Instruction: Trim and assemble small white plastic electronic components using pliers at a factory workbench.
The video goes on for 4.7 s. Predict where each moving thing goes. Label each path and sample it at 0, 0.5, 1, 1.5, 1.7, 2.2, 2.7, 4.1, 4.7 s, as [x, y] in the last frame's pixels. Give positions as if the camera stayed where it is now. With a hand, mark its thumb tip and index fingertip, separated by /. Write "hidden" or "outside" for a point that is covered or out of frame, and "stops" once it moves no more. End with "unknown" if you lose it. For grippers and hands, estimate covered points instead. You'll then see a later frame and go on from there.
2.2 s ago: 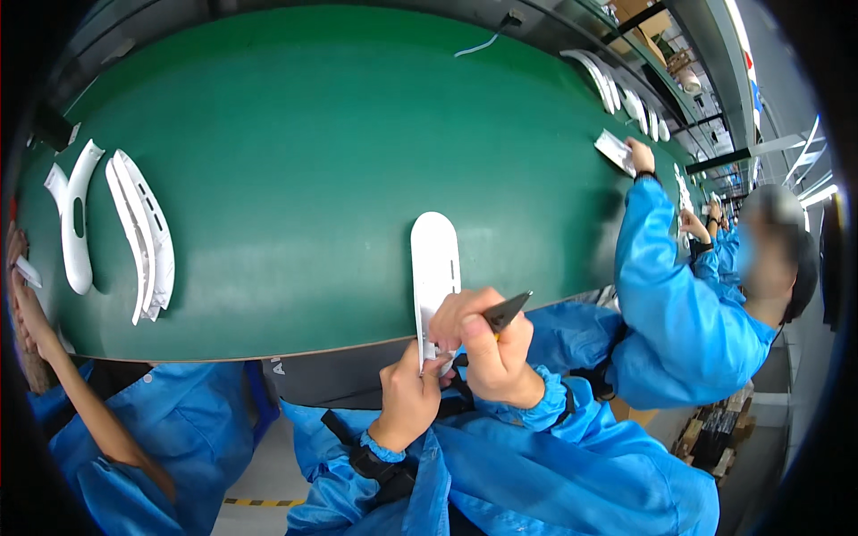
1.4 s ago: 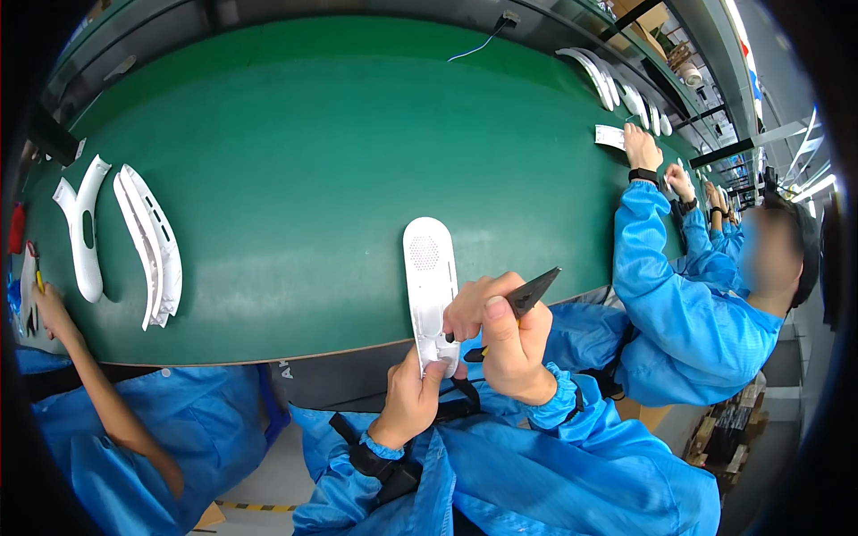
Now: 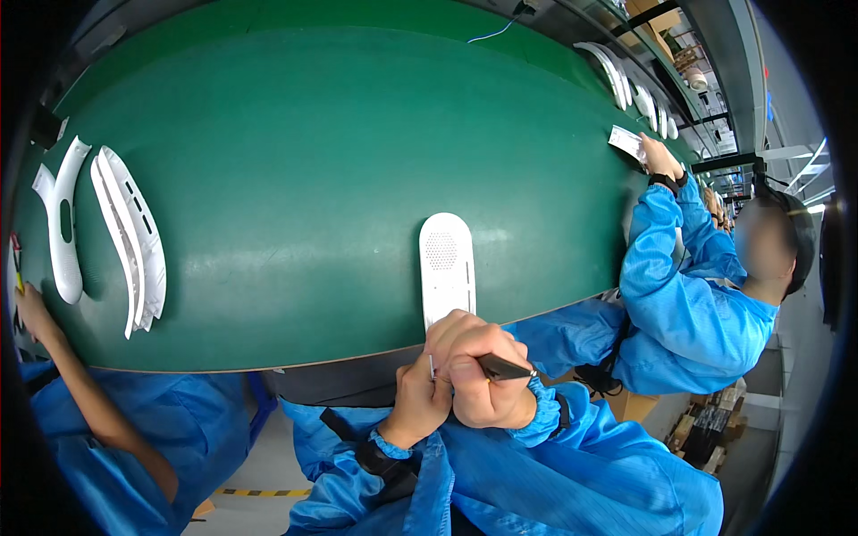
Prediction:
yellow-handled pliers: [493, 367] [523, 356] [484, 369] [516, 346] [502, 333] [531, 290] [569, 118] [550, 227] [556, 227]
curved white plastic shell: [448, 284] [444, 289] [447, 280] [425, 275] [417, 251] [456, 245] [551, 57] [637, 148] [637, 148]
curved white plastic shell: [121, 245] [121, 245] [121, 245] [121, 245] [121, 245] [121, 245] [121, 245] [105, 221] [65, 196]
left hand: [453, 360]/[451, 351] [451, 356]/[449, 348] [449, 356]/[447, 338] [459, 369]/[444, 316] [475, 376]/[446, 287] [411, 303]/[434, 211] [374, 281]/[391, 236] [129, 282]/[98, 248] [98, 248]/[87, 231]
right hand: [462, 349]/[453, 355] [468, 343]/[462, 348] [447, 354]/[450, 357] [474, 365]/[482, 312] [462, 353]/[471, 280] [532, 291]/[474, 303] [574, 93]/[546, 102] [539, 237]/[530, 220] [544, 233]/[534, 218]

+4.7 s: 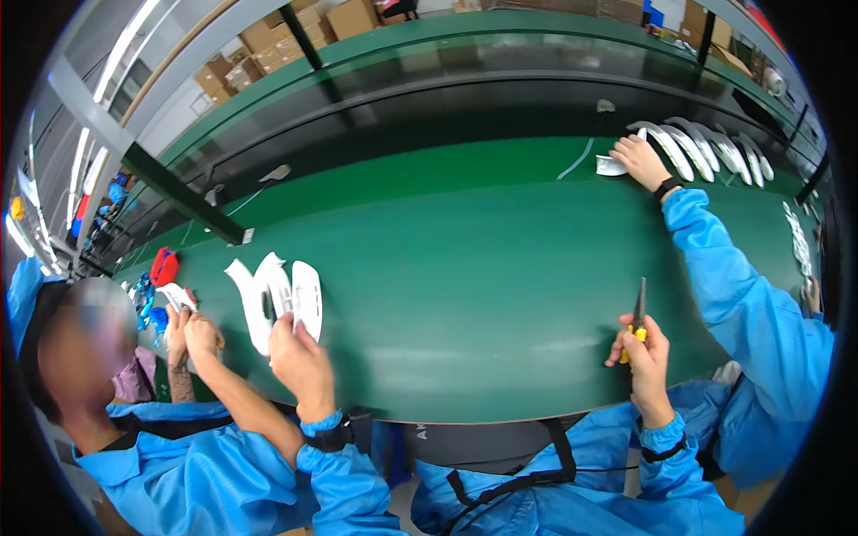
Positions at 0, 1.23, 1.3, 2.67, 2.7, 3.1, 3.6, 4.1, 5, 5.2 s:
yellow-handled pliers: [638, 326] [588, 383] [598, 371] [572, 404] [570, 408] [586, 400] [593, 386] [600, 387] [595, 383] [610, 380]
curved white plastic shell: [276, 291] [545, 416] stops
left hand: [301, 327]/[293, 316] [513, 415]/[572, 420] [514, 416]/[572, 424] [528, 416]/[568, 413] [529, 418]/[568, 412] [527, 418]/[569, 409] [525, 416]/[571, 418] stops
right hand: [626, 332]/[621, 320] [574, 392]/[573, 385] [581, 386]/[578, 378] [552, 402]/[549, 408] [549, 403]/[547, 409] [557, 396]/[555, 401] [570, 381]/[565, 394] [587, 381]/[579, 396] [590, 384]/[581, 395] [594, 373]/[584, 387]

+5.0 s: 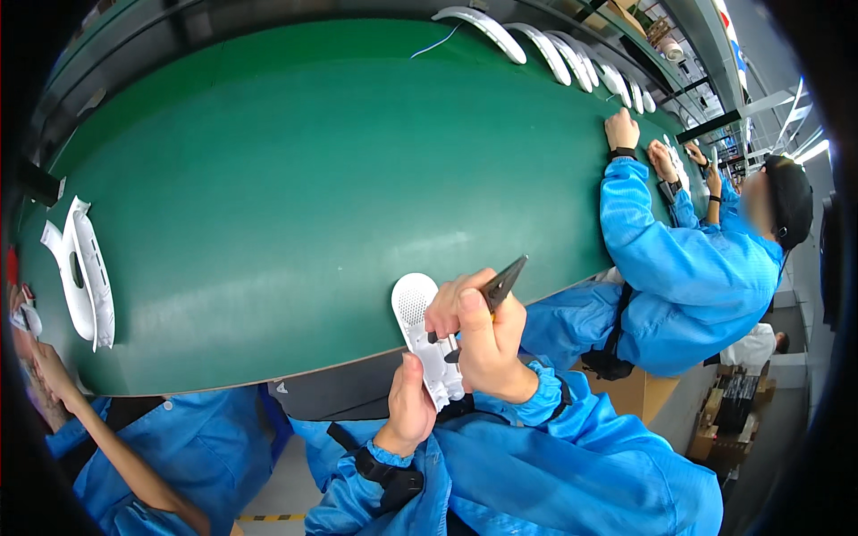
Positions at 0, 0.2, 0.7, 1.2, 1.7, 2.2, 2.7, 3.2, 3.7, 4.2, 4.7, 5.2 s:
yellow-handled pliers: [489, 297] [510, 291] [478, 294] [501, 266] [486, 296] [480, 325] [487, 366] [472, 331] [470, 323] [493, 321] [470, 326] [464, 343]
curved white plastic shell: [426, 342] [425, 343] [419, 342] [411, 332] [405, 304] [415, 298] [422, 301] [422, 295] [420, 293] [420, 297] [429, 290] [435, 289]
left hand: [397, 352]/[445, 338] [394, 352]/[448, 343] [390, 352]/[442, 340] [435, 394]/[436, 373] [429, 365]/[429, 352] [427, 360]/[426, 355] [426, 364]/[425, 349] [428, 361]/[426, 348] [425, 363]/[426, 348] [435, 364]/[442, 354] stops
right hand: [483, 299]/[471, 315] [487, 283]/[473, 304] [456, 285]/[449, 304] [480, 256]/[466, 278] [466, 291]/[456, 309] [449, 323]/[445, 334] [439, 354]/[446, 359] [452, 332]/[446, 340] [448, 319]/[446, 333] [468, 317]/[460, 331] [439, 323]/[437, 334] [432, 352]/[437, 354]

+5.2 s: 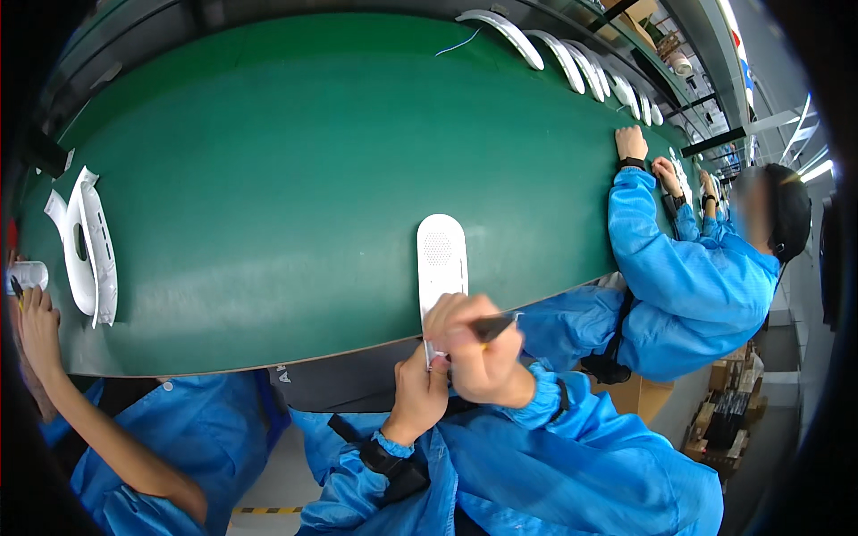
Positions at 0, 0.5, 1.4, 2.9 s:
yellow-handled pliers: [484, 330] [505, 345] [473, 110] [475, 209]
curved white plastic shell: [442, 284] [371, 280] [409, 13] [409, 13]
curved white plastic shell: [98, 245] [98, 245] [98, 245] [418, 245]
left hand: [448, 354]/[448, 349] [421, 357]/[426, 329] [368, 301]/[357, 268] [392, 343]/[391, 310]
right hand: [452, 338]/[458, 339] [471, 364]/[468, 336] [454, 100]/[450, 99] [466, 218]/[459, 198]

